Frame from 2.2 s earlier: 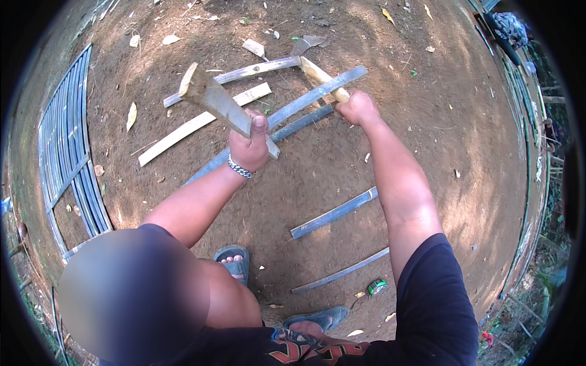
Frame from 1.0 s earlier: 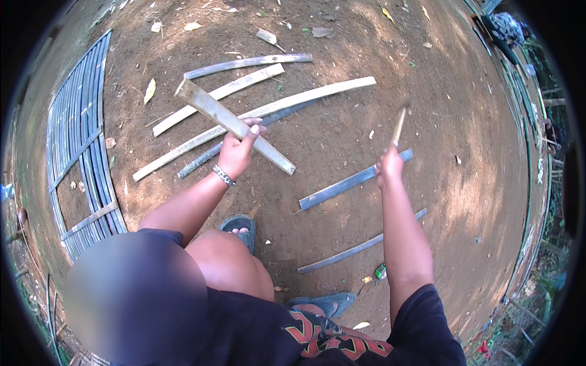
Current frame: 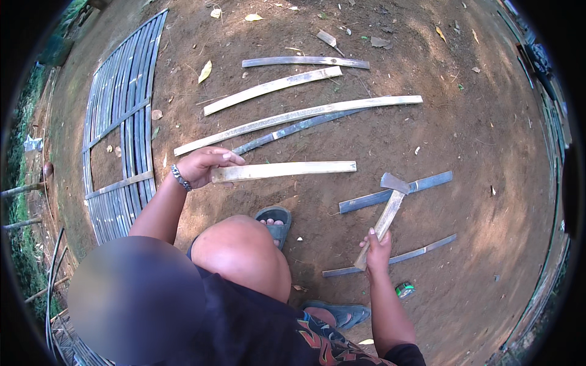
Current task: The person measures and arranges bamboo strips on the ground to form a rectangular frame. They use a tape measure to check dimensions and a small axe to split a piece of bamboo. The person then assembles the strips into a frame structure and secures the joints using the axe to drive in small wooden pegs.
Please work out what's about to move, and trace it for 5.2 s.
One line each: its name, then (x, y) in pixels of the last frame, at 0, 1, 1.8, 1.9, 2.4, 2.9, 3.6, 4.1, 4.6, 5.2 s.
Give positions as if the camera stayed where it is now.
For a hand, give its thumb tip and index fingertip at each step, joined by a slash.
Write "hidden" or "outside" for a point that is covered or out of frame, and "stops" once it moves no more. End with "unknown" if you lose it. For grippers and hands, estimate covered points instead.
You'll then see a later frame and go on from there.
small axe with wooden handle: (387, 214) (309, 251) (309, 257) stops
wide medium bamboo slat with a node: (271, 87) (293, 76) (370, 213) (378, 211) (395, 196) (395, 198) (396, 204) (401, 247) (401, 261) (404, 262)
left hand: (228, 154)/(244, 158) (251, 96)/(250, 86) (346, 208)/(344, 224) (347, 213)/(347, 220) (327, 219)/(327, 214) (335, 221)/(334, 213) (330, 226)/(332, 218) (317, 210)/(319, 204) (309, 209)/(310, 202) (306, 206)/(307, 200)
right hand: (370, 228)/(373, 228) (303, 281)/(314, 278) (368, 205)/(374, 203) (389, 199)/(394, 199) (408, 189)/(412, 189) (404, 193)/(410, 196) (403, 201)/(413, 203) (402, 240)/(417, 247) (401, 253)/(414, 261) (404, 257)/(415, 265)

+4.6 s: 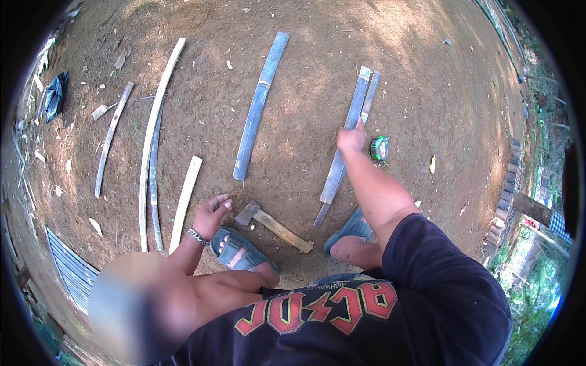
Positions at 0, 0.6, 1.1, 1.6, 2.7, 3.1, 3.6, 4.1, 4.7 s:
left hand: (229, 205)/(227, 197) (225, 207)/(225, 199) (224, 208)/(225, 200) (224, 208)/(224, 201) (227, 206)/(227, 199) (230, 206)/(227, 199) (229, 221)/(227, 215) (197, 199)/(188, 192) (195, 201)/(186, 195)
right hand: (341, 129)/(361, 119) (346, 129)/(364, 121) (344, 130)/(361, 121) (346, 130)/(361, 121) (347, 129)/(361, 121) (348, 129)/(365, 119) (292, 214)/(280, 206) (288, 232)/(286, 213) (285, 233)/(286, 223)

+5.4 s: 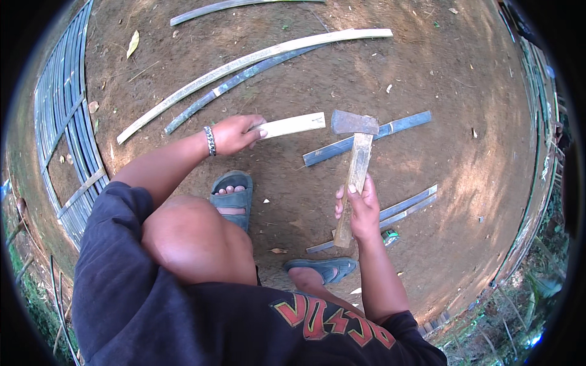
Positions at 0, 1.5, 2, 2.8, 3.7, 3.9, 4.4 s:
small axe with wooden handle: (356, 174) (359, 186) (357, 178) (327, 160) (321, 162) (339, 157) (321, 161)
short bamboo slat, pale inside and grey outside: (261, 132) (266, 147) (267, 152) (253, 140) (249, 145) (244, 148) (249, 143)
left hand: (265, 133)/(263, 132) (273, 151)/(276, 148) (277, 154)/(277, 156) (260, 141)/(257, 145) (255, 145)/(259, 147) (256, 142)/(255, 150) (258, 140)/(251, 147)
right hand: (349, 186)/(351, 172) (342, 204)/(347, 188) (349, 197)/(358, 177) (324, 165)/(326, 155) (316, 174)/(321, 159) (330, 170)/(344, 149) (329, 168)/(340, 149)

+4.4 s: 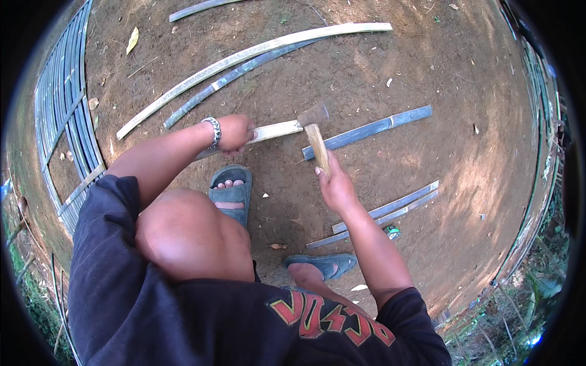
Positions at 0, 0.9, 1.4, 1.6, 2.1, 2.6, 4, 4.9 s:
small axe with wooden handle: (320, 154) (343, 137) (379, 135) (323, 163) (346, 141) (338, 155) (302, 77) (302, 77)
short bamboo slat, pale inside and grey outside: (247, 136) (243, 137) (243, 135) (244, 136) (242, 135) (243, 139) (269, 155) (265, 152)
left hand: (255, 134)/(249, 140) (254, 133)/(246, 139) (253, 134)/(246, 140) (254, 133)/(247, 139) (253, 135)/(246, 141) (253, 138)/(246, 142) (270, 167)/(270, 153) (265, 159)/(284, 149)
right hand: (327, 161)/(339, 141) (335, 156)/(345, 141) (350, 146)/(356, 139) (324, 167)/(329, 158) (331, 157)/(338, 148) (327, 169)/(335, 157) (324, 136)/(328, 143) (336, 175)/(329, 194)

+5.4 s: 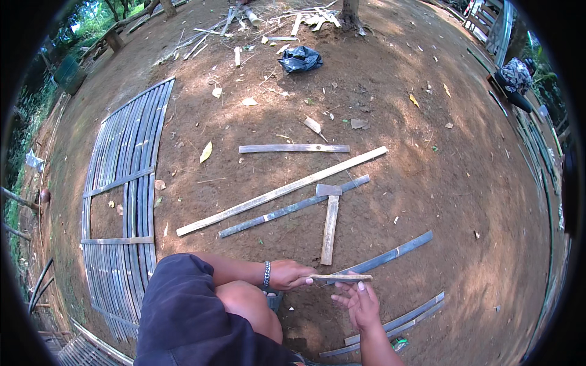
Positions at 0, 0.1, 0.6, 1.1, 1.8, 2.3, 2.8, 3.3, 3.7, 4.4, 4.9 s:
short bamboo slat, pale inside and grey outside: (318, 278) (319, 278) (326, 279) (331, 274) (327, 268) (328, 269) (332, 268) (329, 268) (330, 264) (320, 276) (327, 274)
left hand: (310, 282)/(313, 278) (310, 283)/(313, 280) (324, 284)/(321, 284) (339, 279)/(333, 280) (334, 271)/(333, 271) (335, 272)/(329, 274) (339, 272)/(333, 274) (335, 276)/(332, 274) (337, 272)/(335, 271) (333, 287)/(327, 277) (333, 288)/(326, 277)
right hand: (361, 282)/(350, 274) (360, 283)/(349, 274) (352, 284)/(346, 289) (344, 279)/(338, 290) (338, 275)/(332, 284) (337, 276)/(331, 287) (339, 276)/(334, 287) (337, 280)/(331, 290) (335, 276)/(331, 284) (333, 289)/(327, 289) (332, 289)/(327, 292)

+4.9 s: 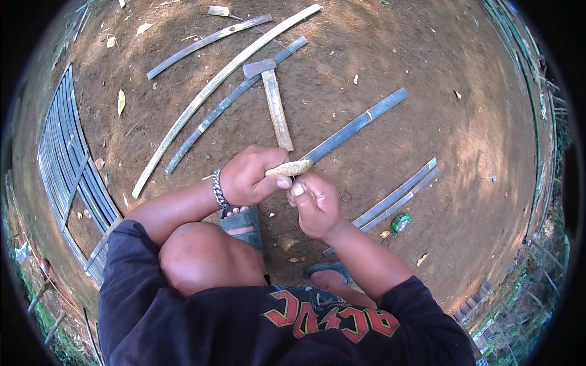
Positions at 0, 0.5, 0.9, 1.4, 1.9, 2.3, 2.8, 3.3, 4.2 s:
short bamboo slat, pale inside and grey outside: (279, 170) (284, 173) (277, 177) (267, 144) (273, 184) (232, 125) (281, 210) (416, 158) (417, 131)
left hand: (292, 188)/(281, 175) (298, 190)/(286, 175) (299, 201)/(288, 180) (279, 144)/(272, 145) (280, 192)/(269, 195) (191, 63)/(216, 74) (254, 193)/(254, 201) (332, 153)/(335, 135) (326, 136)/(332, 121)
right hand: (291, 189)/(289, 195) (302, 194)/(294, 195) (304, 197)/(293, 192) (288, 219)/(292, 222) (274, 147)/(274, 144) (278, 175)/(277, 155) (305, 243)/(307, 222) (413, 177)/(421, 164) (416, 148)/(422, 135)

